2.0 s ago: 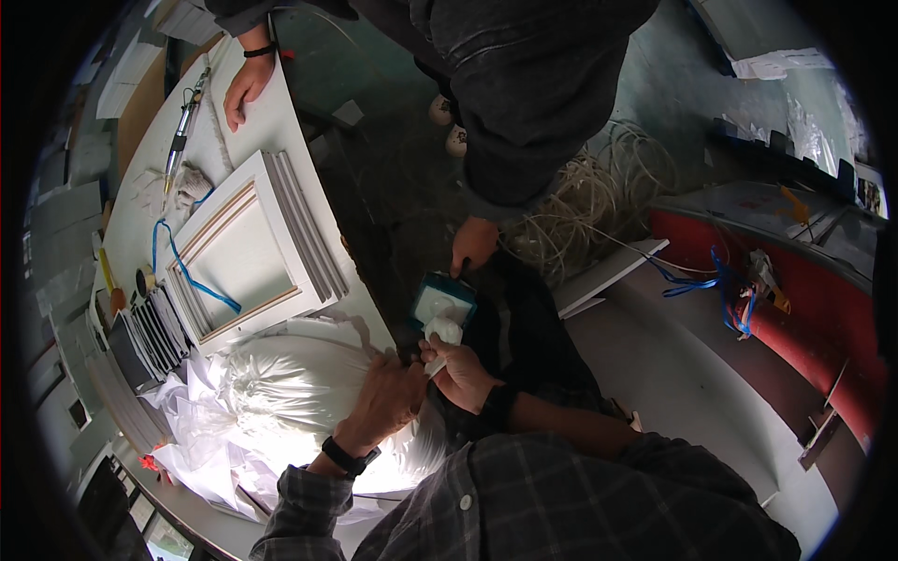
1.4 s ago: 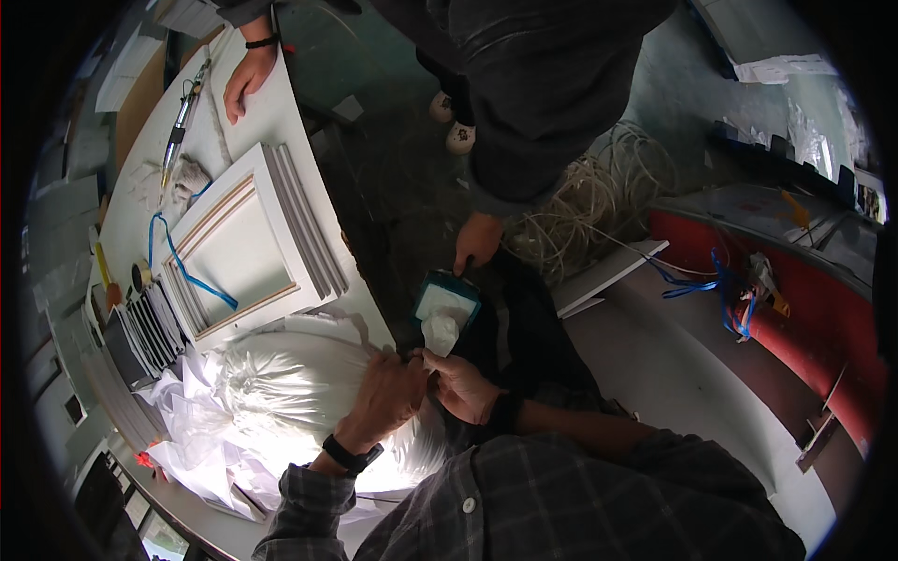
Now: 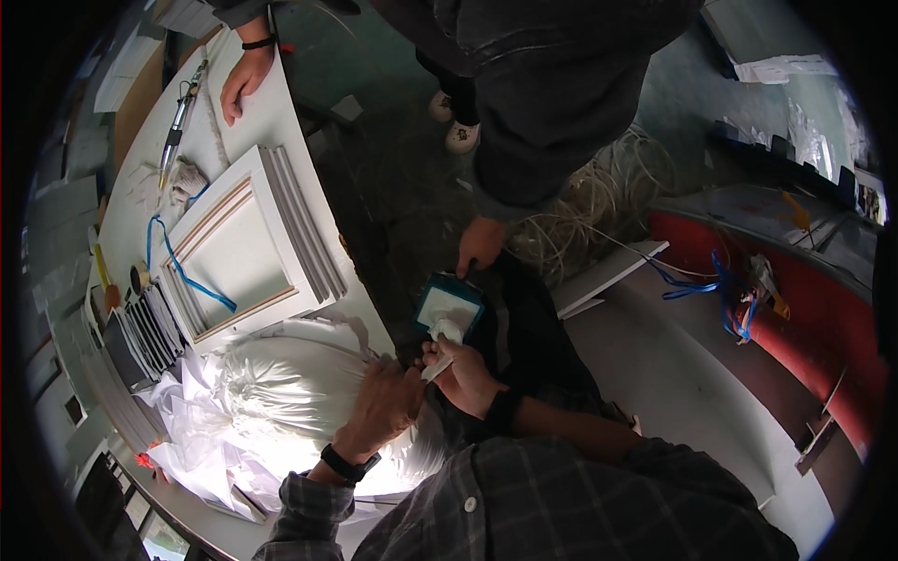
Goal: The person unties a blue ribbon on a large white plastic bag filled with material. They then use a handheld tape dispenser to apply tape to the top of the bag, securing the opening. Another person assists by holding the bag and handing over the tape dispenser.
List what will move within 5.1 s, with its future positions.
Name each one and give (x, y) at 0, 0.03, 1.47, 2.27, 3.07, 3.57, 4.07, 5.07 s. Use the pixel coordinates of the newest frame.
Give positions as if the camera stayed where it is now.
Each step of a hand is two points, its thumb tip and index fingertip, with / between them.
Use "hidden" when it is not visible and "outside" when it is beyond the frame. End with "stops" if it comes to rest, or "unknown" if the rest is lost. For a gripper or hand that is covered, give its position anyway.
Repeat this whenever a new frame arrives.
right hand: (438, 336)/(434, 345) (439, 336)/(434, 344) (441, 330)/(437, 344) (451, 326)/(445, 343) (473, 333)/(442, 341) (459, 342)/(445, 347) (449, 335)/(443, 346) (447, 331)/(446, 343)

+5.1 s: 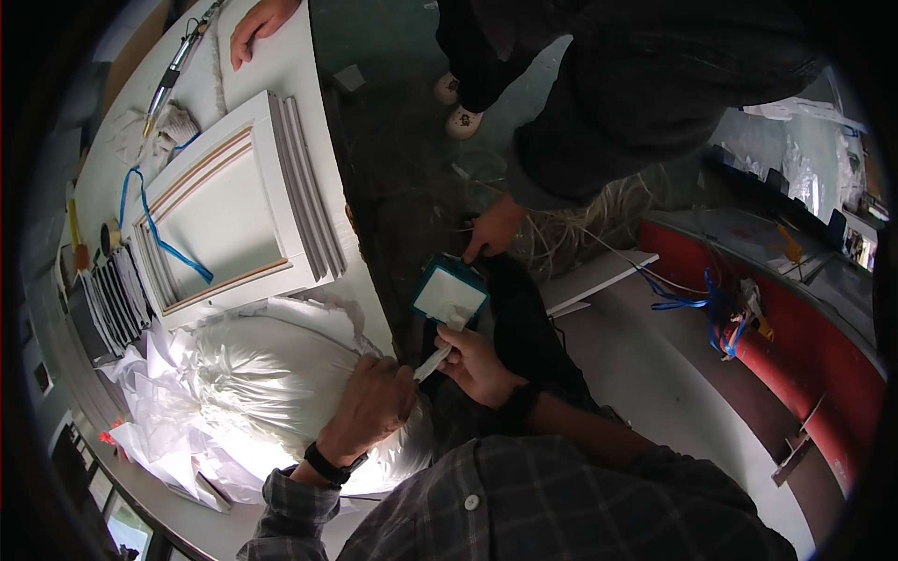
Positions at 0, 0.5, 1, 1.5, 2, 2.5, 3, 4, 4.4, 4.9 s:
large white plastic bag: (286, 390) (288, 388) (285, 390) (287, 389) (287, 389) (287, 389) (289, 388) (283, 397) (273, 426) (260, 471)
left hand: (414, 385)/(405, 388) (415, 386)/(406, 387) (412, 385)/(405, 386) (413, 385)/(405, 386) (414, 385)/(406, 387) (413, 388)/(407, 389) (418, 386)/(408, 389) (418, 393)/(406, 394) (395, 412)/(390, 405) (301, 457)/(325, 451)
right hand: (445, 323)/(442, 335) (448, 324)/(439, 342) (465, 323)/(442, 335) (466, 324)/(444, 337) (460, 324)/(447, 336) (459, 328)/(449, 340) (457, 334)/(454, 350) (468, 332)/(455, 339) (437, 404)/(418, 375) (393, 400)/(384, 376)

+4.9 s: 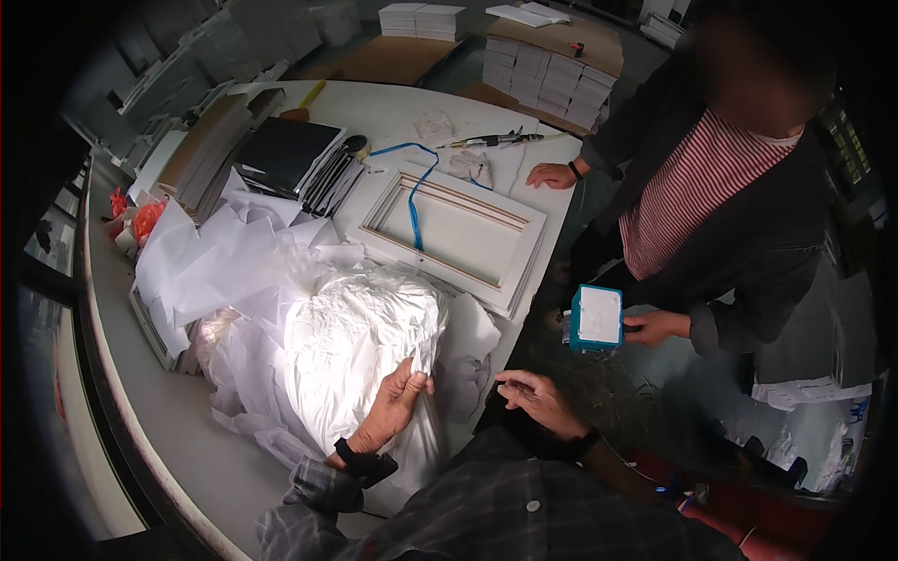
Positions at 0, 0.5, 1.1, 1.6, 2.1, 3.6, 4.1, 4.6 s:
large white plastic bag: (359, 358) (343, 358) (330, 360) (335, 353) (340, 358) (337, 365) (351, 368) (342, 363)
left hand: (423, 372)/(431, 387) (343, 335)/(362, 348) (392, 342)/(401, 346) (400, 341)/(412, 332) (411, 354)/(413, 338) (367, 329)/(374, 332) (354, 332)/(366, 338) (405, 335)/(408, 338)
right hand: (503, 389)/(497, 379) (495, 371)/(500, 358) (423, 366)/(426, 330) (398, 347)/(407, 335) (413, 348)/(413, 339) (461, 308)/(453, 302) (505, 358)/(502, 348) (475, 376)/(482, 365)

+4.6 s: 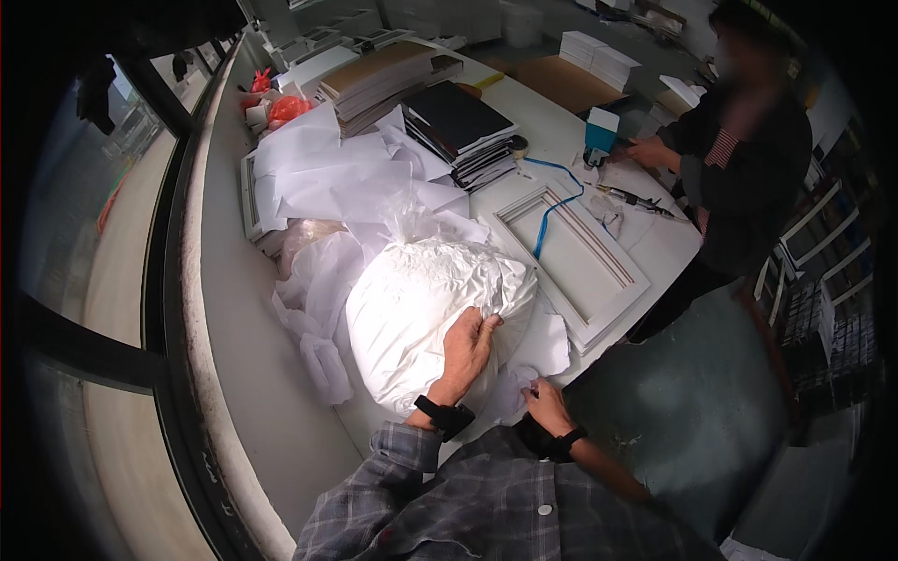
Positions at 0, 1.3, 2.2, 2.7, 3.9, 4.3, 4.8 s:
left hand: (497, 320)/(495, 325) (500, 339)/(495, 345) (514, 354)/(524, 349) (516, 355)/(518, 352) (508, 353)/(508, 357) (505, 351)/(504, 357) (501, 350)/(502, 355)
right hand: (523, 391)/(533, 384) (523, 364)/(528, 352) (517, 329)/(522, 334) (514, 336)/(518, 339) (575, 386)/(576, 391) (631, 366)/(582, 357) (579, 376)/(574, 378)

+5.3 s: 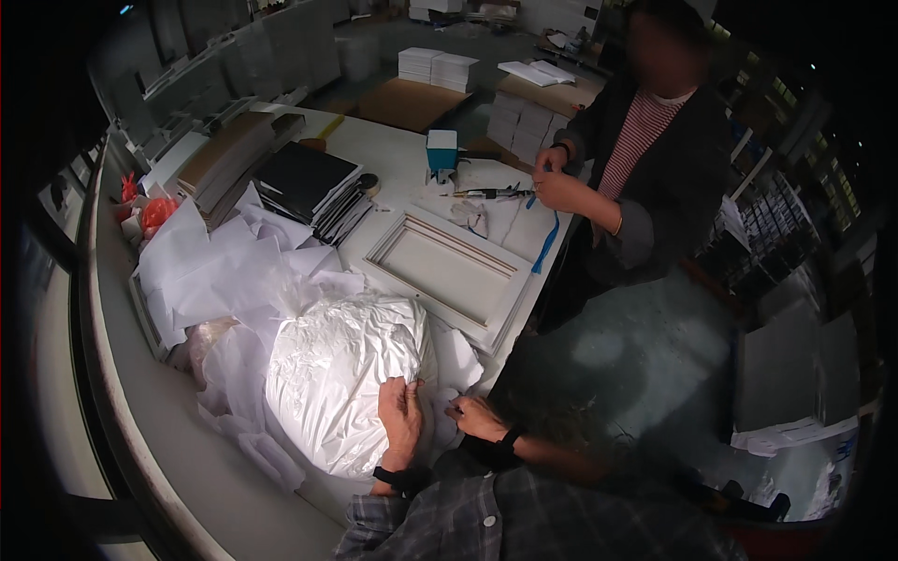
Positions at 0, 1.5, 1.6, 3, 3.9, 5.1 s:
large white plastic bag: (347, 379) (337, 389) (338, 388) (343, 381) (366, 355) (346, 378)
left hand: (413, 382)/(417, 387) (421, 380)/(421, 380) (422, 379)/(422, 380) (386, 378)/(384, 376) (408, 384)/(405, 378) (418, 381)/(419, 375)
right hand: (446, 412)/(453, 406) (443, 454)/(433, 444) (442, 452)/(432, 443) (402, 414)/(407, 408) (420, 373)/(422, 369) (489, 421)/(488, 418)

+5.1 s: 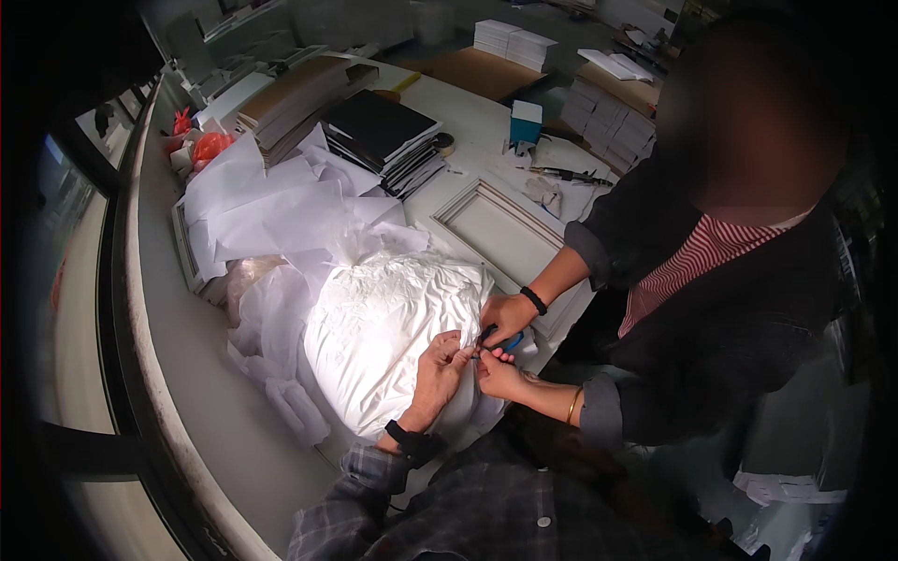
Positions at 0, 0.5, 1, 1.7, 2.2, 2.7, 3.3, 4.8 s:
left hand: (470, 351)/(471, 346) (474, 352)/(476, 345) (479, 349)/(477, 343) (480, 352)/(478, 345) (480, 351)/(478, 344) (477, 350)/(477, 347) (481, 357)/(485, 348) (491, 361)/(492, 355)
right hand: (527, 406)/(527, 403) (485, 444)/(483, 393) outside/(645, 461) outside/(691, 461) outside/(630, 491) (609, 540)/(525, 481) (560, 507)/(520, 451) (533, 505)/(506, 458)

